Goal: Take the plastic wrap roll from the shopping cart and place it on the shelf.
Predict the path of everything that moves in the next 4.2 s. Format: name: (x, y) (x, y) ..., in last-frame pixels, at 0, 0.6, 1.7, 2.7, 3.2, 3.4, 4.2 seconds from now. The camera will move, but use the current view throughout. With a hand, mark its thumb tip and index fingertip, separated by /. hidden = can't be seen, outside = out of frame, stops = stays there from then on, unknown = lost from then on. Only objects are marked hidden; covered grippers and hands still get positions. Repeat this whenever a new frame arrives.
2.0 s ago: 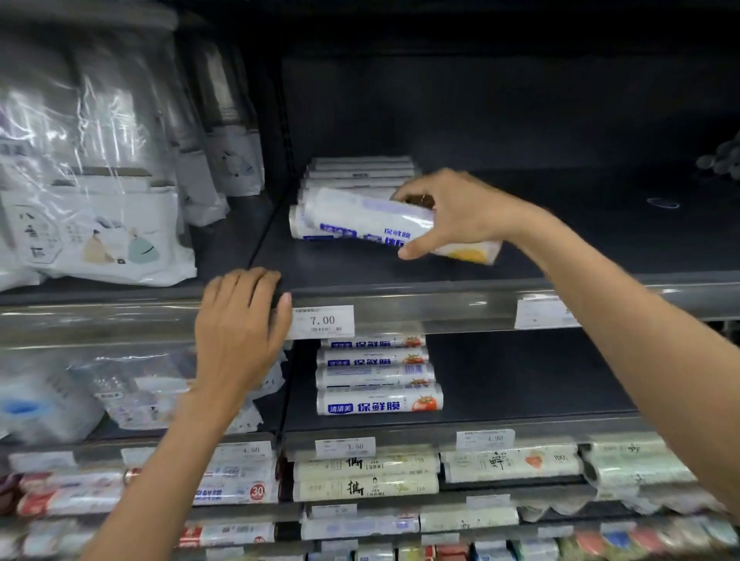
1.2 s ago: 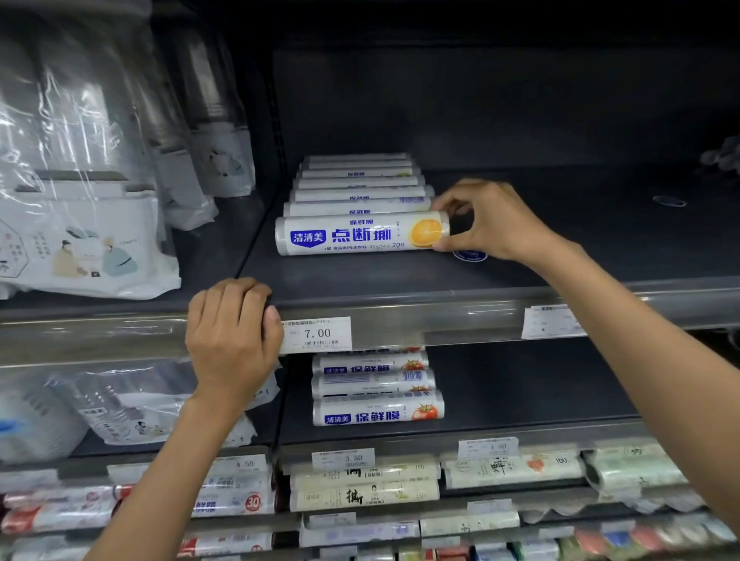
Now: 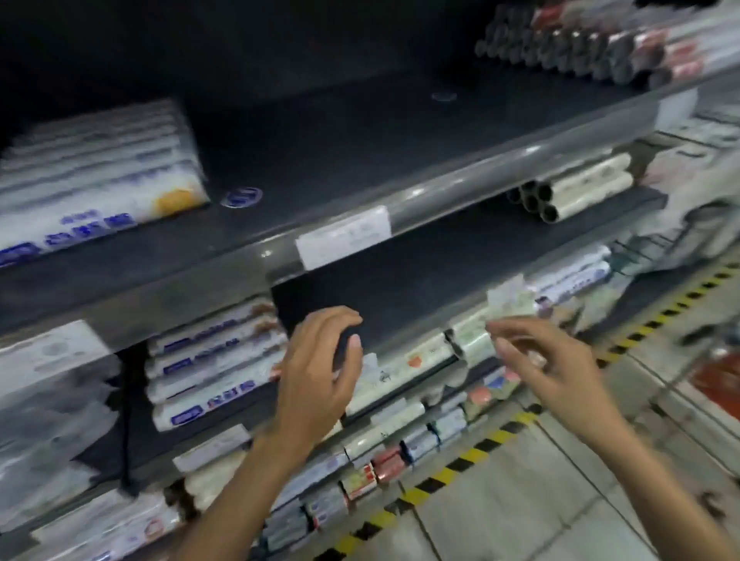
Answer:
white plastic wrap roll with orange print: hidden hidden outside outside outside outside (329, 330)
left hand: (353, 331)/(358, 319) outside/(731, 395) outside outside outside outside/(710, 456) (42, 307)/outside
right hand: (495, 344)/(481, 329) outside outside outside outside outside (301, 402)/(284, 363)

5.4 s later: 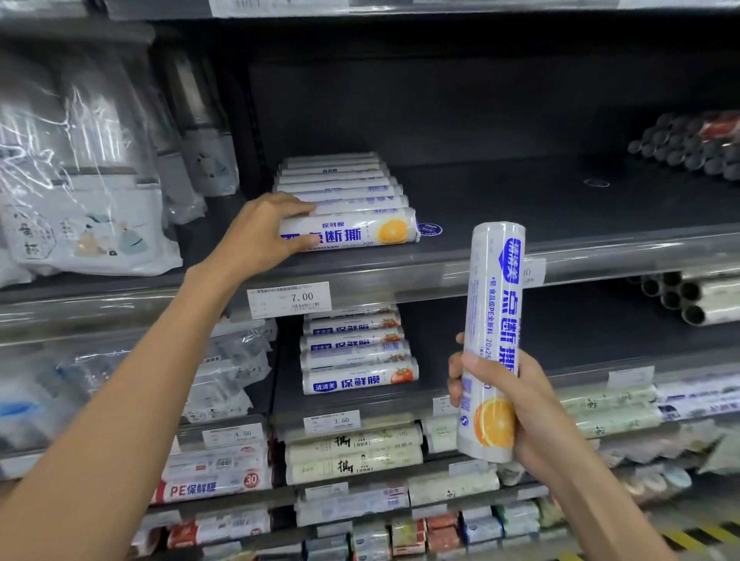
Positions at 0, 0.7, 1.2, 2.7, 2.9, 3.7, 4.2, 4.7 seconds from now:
white plastic wrap roll with orange print: (491, 341) (482, 342) (484, 341) (444, 295) (449, 295) (457, 296) (454, 278) (445, 243)
left hand: (317, 240)/(311, 205) (313, 235)/(311, 208) (314, 238)/(309, 207) (277, 206)/(275, 201) (277, 200)/(271, 196) (282, 192)/(277, 188) (280, 182)/(277, 179) (284, 190)/(278, 179)
right hand: (457, 367)/(450, 339) (452, 369)/(443, 342) (456, 363)/(444, 340) (420, 318)/(412, 305) (426, 316)/(417, 303) (436, 313)/(425, 310) (438, 298)/(425, 296) (425, 256)/(414, 252)

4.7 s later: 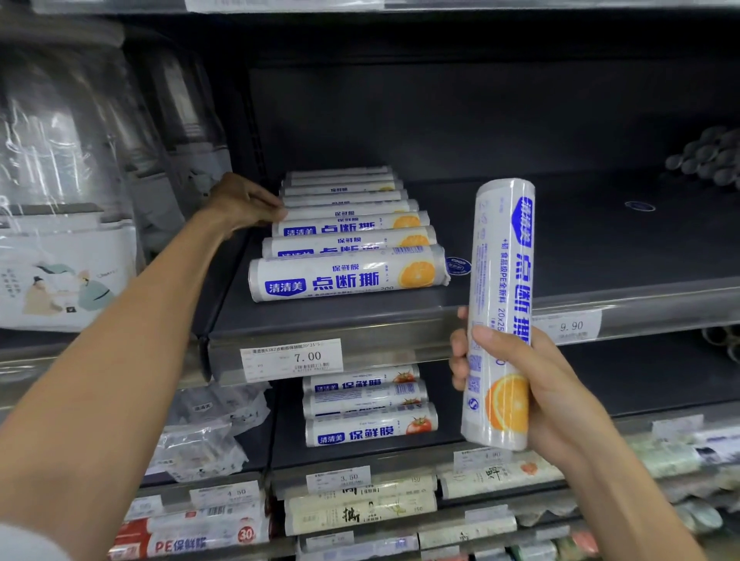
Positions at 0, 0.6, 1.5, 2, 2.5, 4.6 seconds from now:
white plastic wrap roll with orange print: (499, 313) (516, 322) (533, 309) (530, 307) (481, 220) hidden
left hand: (286, 215)/(280, 200) (283, 195)/(279, 189) (286, 199)/(280, 192) (272, 179)/(273, 174) (283, 184)/(282, 175) unknown
right hand: (480, 342)/(450, 313) (502, 358)/(470, 336) (516, 347)/(486, 320) (519, 347)/(486, 321) (509, 286)/(468, 267) unknown

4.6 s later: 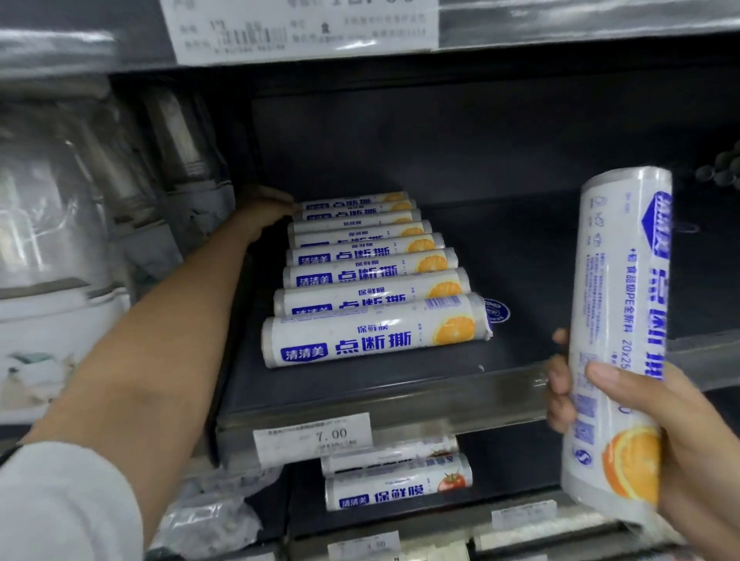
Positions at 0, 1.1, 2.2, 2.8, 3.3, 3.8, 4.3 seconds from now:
white plastic wrap roll with orange print: hidden (367, 186) (353, 194) (351, 202) stops

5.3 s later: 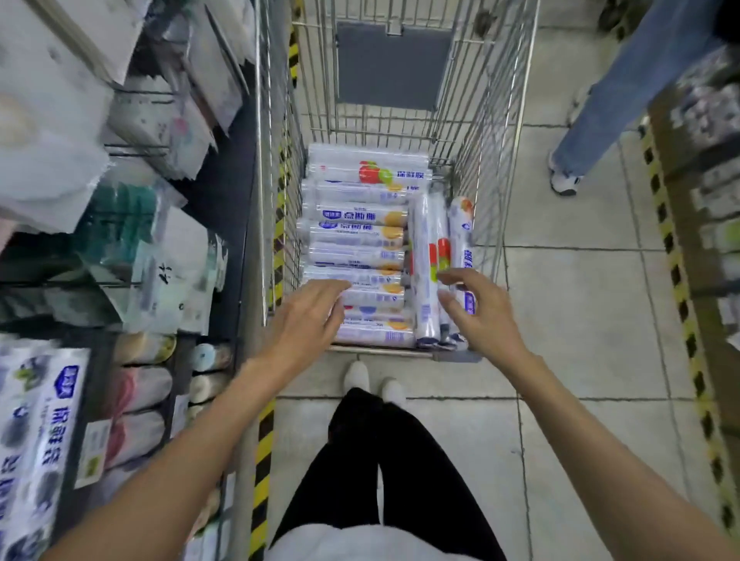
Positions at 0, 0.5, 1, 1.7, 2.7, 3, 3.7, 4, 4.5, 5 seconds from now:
white plastic wrap roll with orange print: (356, 294) (352, 296) (344, 284) (157, 370) hidden hidden hidden hidden hidden hidden
white plastic wrap roll with orange print: (358, 193) (358, 193) (358, 192) (284, 298) hidden hidden hidden hidden hidden hidden
left hand: (338, 300)/(343, 289) (346, 295)/(354, 272) (346, 291)/(343, 269) (185, 334)/(180, 336) unknown
right hand: (437, 292)/(434, 281) (363, 202)/(370, 177) (366, 200)/(371, 182) (288, 349)/(261, 333) unknown

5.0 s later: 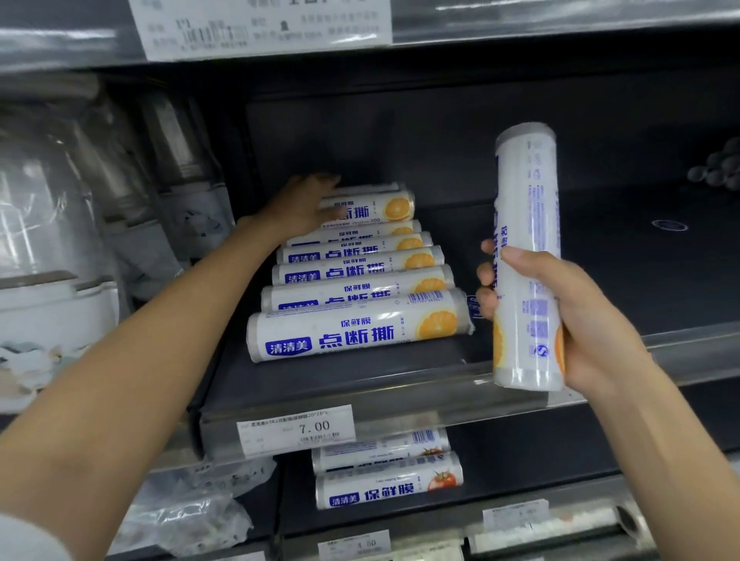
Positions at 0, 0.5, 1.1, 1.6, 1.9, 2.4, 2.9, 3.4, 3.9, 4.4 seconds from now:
white plastic wrap roll with orange print: (350, 211) (324, 216) (324, 216) (324, 216) (324, 216) (324, 216) (324, 216) (341, 197) stops
white plastic wrap roll with orange print: (527, 257) (384, 206) (350, 220) stops
left hand: (348, 209)/(338, 176) (235, 365)/(236, 354) (237, 374)/(243, 371) (237, 375)/(243, 372) (236, 376)/(243, 373) (235, 376)/(244, 373) (237, 373)/(246, 374) (267, 212)/(274, 216) (273, 209)/(272, 217) (293, 224)/(272, 220)
right hand: (490, 257)/(474, 252) (377, 219)/(374, 185) (361, 235)/(350, 191) (413, 208)/(416, 216) (412, 224)/(419, 200) (413, 222)/(417, 204) (415, 215)/(414, 206) (406, 195)/(400, 186) stops

